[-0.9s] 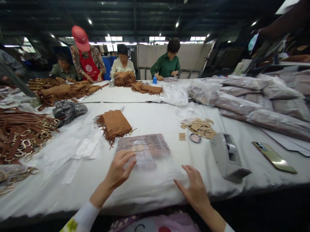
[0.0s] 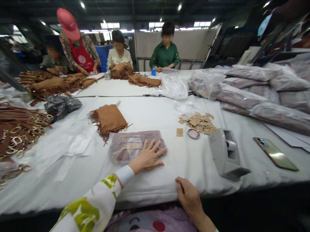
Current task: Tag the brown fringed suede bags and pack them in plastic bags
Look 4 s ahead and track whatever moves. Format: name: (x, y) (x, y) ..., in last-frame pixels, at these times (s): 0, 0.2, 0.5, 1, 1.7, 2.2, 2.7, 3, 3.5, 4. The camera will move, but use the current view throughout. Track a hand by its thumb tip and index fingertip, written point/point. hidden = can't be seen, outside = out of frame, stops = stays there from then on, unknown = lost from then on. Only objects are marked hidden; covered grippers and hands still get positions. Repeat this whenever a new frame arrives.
clear plastic packing bag: (140, 161) (141, 161) (139, 162) (138, 160) (140, 160) (141, 159) (139, 169) (139, 160) stops
brown fringed suede bag: (137, 146) (139, 146) (139, 146) (139, 146) (139, 146) (140, 147) (140, 157) stops
left hand: (164, 165)/(166, 149) (140, 198)/(142, 175) (86, 196)/(92, 180) (101, 187)/(115, 183) (99, 176)/(114, 171) (104, 175)/(110, 167) (106, 194)/(116, 189) (108, 170)/(111, 174) (106, 164)/(108, 170) (104, 167)/(106, 173)
right hand: (180, 183)/(176, 180) (180, 187)/(175, 180) (187, 183)/(182, 171) (178, 173)/(164, 170) (185, 169)/(167, 165) (172, 165)/(166, 158) (169, 181)/(164, 183) (168, 160)/(168, 167) (167, 155)/(168, 163) (164, 153)/(166, 159)

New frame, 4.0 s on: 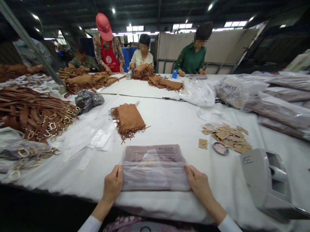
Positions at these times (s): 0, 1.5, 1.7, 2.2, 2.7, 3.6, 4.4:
clear plastic packing bag: (155, 168) (146, 172) (149, 172) (146, 171) (151, 174) (151, 168) (150, 167)
brown fringed suede bag: (154, 165) (146, 165) (146, 163) (145, 163) (151, 166) (152, 163) (153, 162)
strip of clear tape: hidden hidden (303, 201) outside (265, 206) (164, 158) (163, 163)
left hand: (122, 167)/(122, 174) (168, 192)/(173, 178) (168, 192)/(173, 179) (167, 193)/(172, 179) (170, 193)/(173, 178) (169, 192)/(172, 175) (169, 191)/(172, 173)
right hand: (187, 167)/(186, 173) outside/(309, 215) outside/(301, 209) outside (269, 215)/(264, 213) (174, 164)/(173, 166) (166, 162)/(170, 171)

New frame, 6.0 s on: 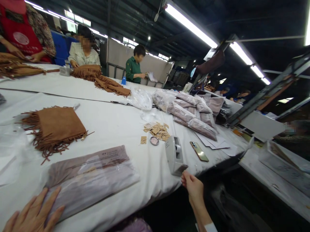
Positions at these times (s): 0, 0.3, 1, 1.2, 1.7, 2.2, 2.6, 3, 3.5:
clear plastic packing bag: hidden (91, 179) (92, 176) (90, 175) (84, 178) (83, 177) (83, 173) (84, 169) (89, 168)
brown fringed suede bag: hidden (90, 174) (91, 170) (89, 171) (84, 174) (83, 172) (82, 169) (83, 164) (90, 162)
strip of clear tape: (183, 169) (177, 179) (66, 170) (56, 176) (57, 180) (60, 179) (63, 175) (74, 169) (72, 168)
right hand: (184, 170)/(182, 173) (178, 176)/(177, 181) (66, 173)/(72, 178) (61, 176)/(64, 181) (65, 176)/(65, 179) (65, 179)/(68, 176) (68, 177)/(62, 171) (69, 160)/(73, 153) (80, 175)/(76, 160)

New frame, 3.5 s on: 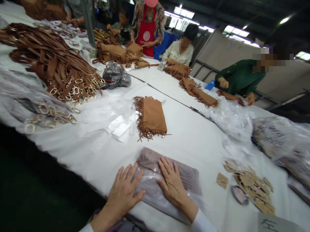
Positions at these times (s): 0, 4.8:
brown fringed suede bag: (152, 117) (208, 173)
right hand: (158, 180)/(157, 163) (228, 168)/(220, 160)

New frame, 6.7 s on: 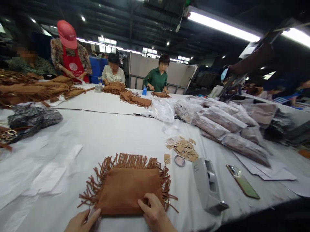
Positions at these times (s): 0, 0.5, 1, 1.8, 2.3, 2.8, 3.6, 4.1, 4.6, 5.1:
brown fringed suede bag: (130, 189) (132, 188) (131, 188) (129, 189) (127, 188) (126, 188) (127, 185) (124, 184) stops
kraft paper hang tag: (167, 159) (167, 159) (166, 156) (134, 190) (128, 195) (123, 197) (122, 196) (118, 203) (113, 211) (108, 219)
left hand: (103, 207)/(99, 218) (103, 199)/(101, 198) unknown
right hand: (148, 206)/(138, 201) (172, 164)/(169, 167) (171, 151)/(170, 153) (109, 196)/(110, 198) (100, 203)/(102, 208) (95, 208)/(96, 213) (93, 205)/(92, 209) (84, 200)/(86, 205) (86, 198)/(90, 201) (87, 207)/(93, 201)

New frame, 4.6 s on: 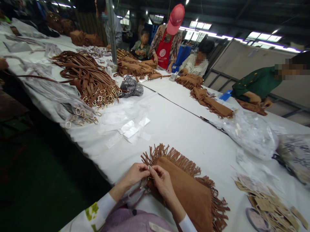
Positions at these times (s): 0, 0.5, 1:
kraft paper hang tag: (167, 200) (162, 202) (160, 174)
left hand: (152, 172)/(150, 173) (146, 160)/(144, 162) (150, 167)/(147, 162)
right hand: (151, 168)/(150, 171) (151, 176)/(153, 174) (161, 175)/(160, 168)

